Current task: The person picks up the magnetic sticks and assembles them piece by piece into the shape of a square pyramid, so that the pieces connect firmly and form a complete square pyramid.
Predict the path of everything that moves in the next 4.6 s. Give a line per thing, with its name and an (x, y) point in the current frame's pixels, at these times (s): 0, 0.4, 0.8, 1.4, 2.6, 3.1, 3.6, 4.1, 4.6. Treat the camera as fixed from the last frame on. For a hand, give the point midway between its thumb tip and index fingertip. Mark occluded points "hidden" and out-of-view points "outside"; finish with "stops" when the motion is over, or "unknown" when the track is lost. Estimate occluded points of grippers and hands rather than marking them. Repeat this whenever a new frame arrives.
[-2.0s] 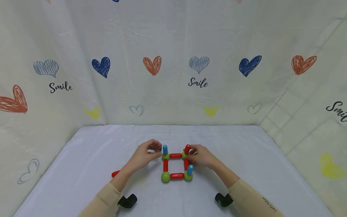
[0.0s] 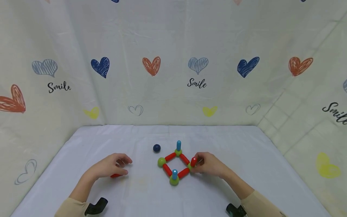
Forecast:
red magnetic stick: (116, 175) (119, 172) (120, 173) (123, 172) (145, 157) (154, 152) (162, 150) stops
red magnetic stick: (193, 162) (193, 162) (193, 166) (192, 165) (191, 169) (190, 171) stops
light blue magnetic stick: (179, 146) (179, 146) (180, 147) (180, 147) (183, 149) stops
light blue magnetic stick: (175, 175) (174, 175) (172, 175) (171, 175) (167, 174) stops
left hand: (134, 169) (128, 174) (126, 176) (129, 175) (152, 158) (161, 153) (167, 149) (170, 149) (165, 149)
right hand: (197, 167) (197, 169) (197, 169) (189, 155) (188, 158) (189, 159) (189, 159) (189, 159) (192, 160)

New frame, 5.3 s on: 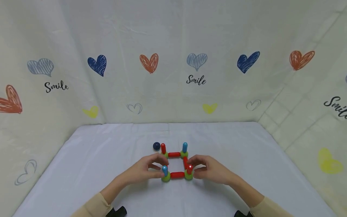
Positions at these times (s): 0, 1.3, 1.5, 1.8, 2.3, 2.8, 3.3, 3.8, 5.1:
red magnetic stick: (190, 169) (186, 167) (185, 166) (184, 165) stops
light blue magnetic stick: (165, 171) (166, 168) (166, 167) (167, 166) stops
left hand: (170, 168) (173, 168) (174, 167) (175, 166) (177, 164) (178, 164) (168, 153) (167, 146) (171, 149)
right hand: (193, 169) (189, 169) (188, 168) (187, 167) (185, 166) (185, 166) (190, 157) (192, 148) (187, 151)

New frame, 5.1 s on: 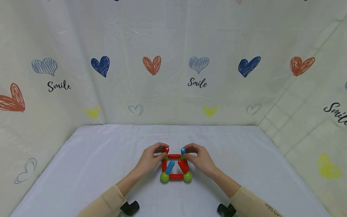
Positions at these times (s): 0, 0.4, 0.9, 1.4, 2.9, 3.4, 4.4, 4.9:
dark blue magnetic ball: (157, 147) (157, 147) (157, 147) (157, 147) (157, 147) (157, 147) (164, 147) (172, 151)
left hand: (172, 151) (174, 153) (175, 155) (176, 156) (163, 146) (164, 148) (171, 148) (180, 152)
right hand: (187, 153) (186, 154) (185, 156) (185, 157) (191, 159) stops

